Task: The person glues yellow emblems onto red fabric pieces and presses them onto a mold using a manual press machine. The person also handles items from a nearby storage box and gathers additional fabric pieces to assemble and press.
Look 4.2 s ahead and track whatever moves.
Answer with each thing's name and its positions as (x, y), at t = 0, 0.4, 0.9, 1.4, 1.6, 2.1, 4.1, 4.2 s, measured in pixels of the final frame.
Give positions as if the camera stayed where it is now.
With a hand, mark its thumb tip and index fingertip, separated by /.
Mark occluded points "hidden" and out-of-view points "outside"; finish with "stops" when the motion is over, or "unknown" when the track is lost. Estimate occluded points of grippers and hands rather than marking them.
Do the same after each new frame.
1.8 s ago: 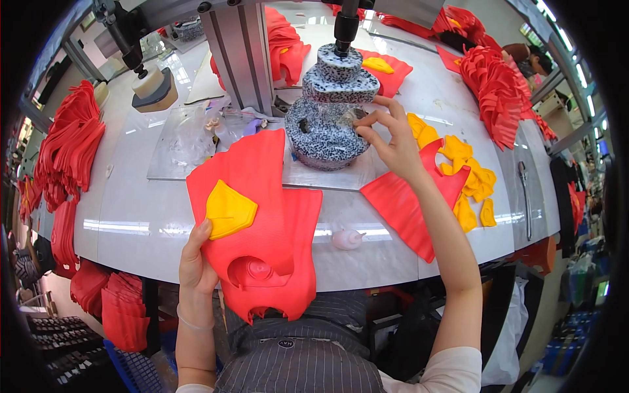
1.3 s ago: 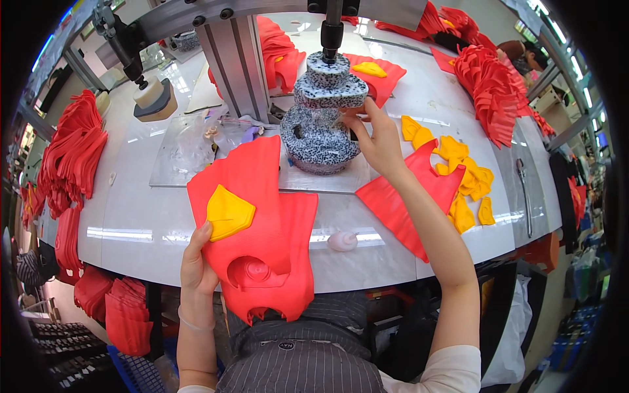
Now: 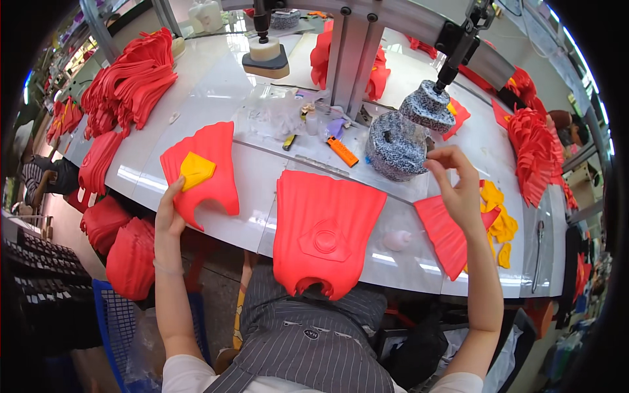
yellow and black utility knife: (289, 142) (289, 142) (314, 142) (347, 143) (414, 173) (465, 170) (447, 150) (447, 152)
piece of clear tape: hidden hidden hidden hidden hidden (411, 127) (423, 131) (425, 134)
left hand: (179, 179)/(189, 171) (189, 171)/(184, 164) (217, 169)/(196, 138) (268, 177)/(268, 151) (301, 181)/(306, 157) (409, 120)/(403, 114) (424, 125)/(417, 126) (424, 130)/(417, 129)
right hand: (432, 167)/(433, 155) (342, 158)/(335, 150) (293, 157)/(291, 139) (365, 165)/(370, 152) (431, 195)/(436, 195) (476, 182)/(469, 188) (461, 165)/(457, 162) (462, 166)/(458, 163)

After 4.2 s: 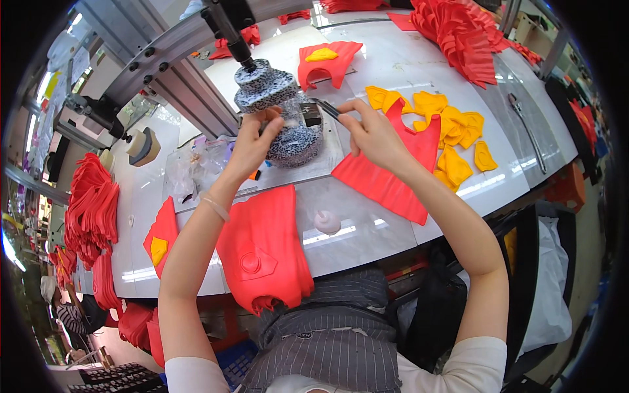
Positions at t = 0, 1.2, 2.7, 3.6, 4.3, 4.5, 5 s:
red fabric cape with yellow emblem: (389, 177) (389, 177) (389, 177) (395, 160) (356, 322) (290, 221) (235, 240)
yellow and black utility knife: (331, 111) (361, 142) (205, 194) stops
piece of clear tape: (287, 116) (172, 167) hidden hidden hidden hidden hidden
left hand: (279, 115)/(278, 117) (177, 180)/(170, 170) (151, 191)/(147, 179) (155, 210)/(159, 207) (207, 247)/(305, 249) (212, 278)/(243, 242) (199, 328)/(185, 278)
right hand: (342, 119)/(342, 117) (368, 158)/(364, 149) (216, 226)/(197, 216) (424, 135)/(437, 123) (483, 346)/(498, 366) (408, 352)/(382, 369) (300, 368)/(293, 316)

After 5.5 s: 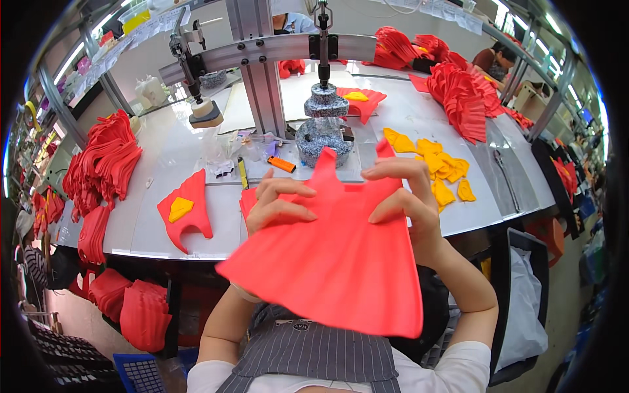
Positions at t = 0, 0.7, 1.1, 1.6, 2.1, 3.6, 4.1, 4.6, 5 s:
red fabric cape with yellow emblem: (186, 206) (186, 206) (186, 206) (186, 206) (186, 206) (231, 191) (321, 131) stops
red fabric cape with yellow emblem: (339, 251) (341, 261) (350, 261) (365, 188) (434, 152) hidden hidden hidden hidden
left hand: (316, 227)/(311, 212) (321, 228)/(315, 231) (327, 241)/(332, 235) (353, 249)/(347, 213) (378, 213)/(369, 176) (193, 200)/(209, 190) (313, 129)/(310, 129) (316, 135)/(303, 133) (320, 142)/(297, 132)
right hand: (361, 228)/(379, 213) (378, 252)/(392, 252) (376, 248)/(378, 239) (393, 235)/(397, 201) (454, 171)/(454, 154) (304, 165)/(298, 171) (341, 132)/(344, 133) (337, 141)/(353, 128) (363, 99)/(374, 91)

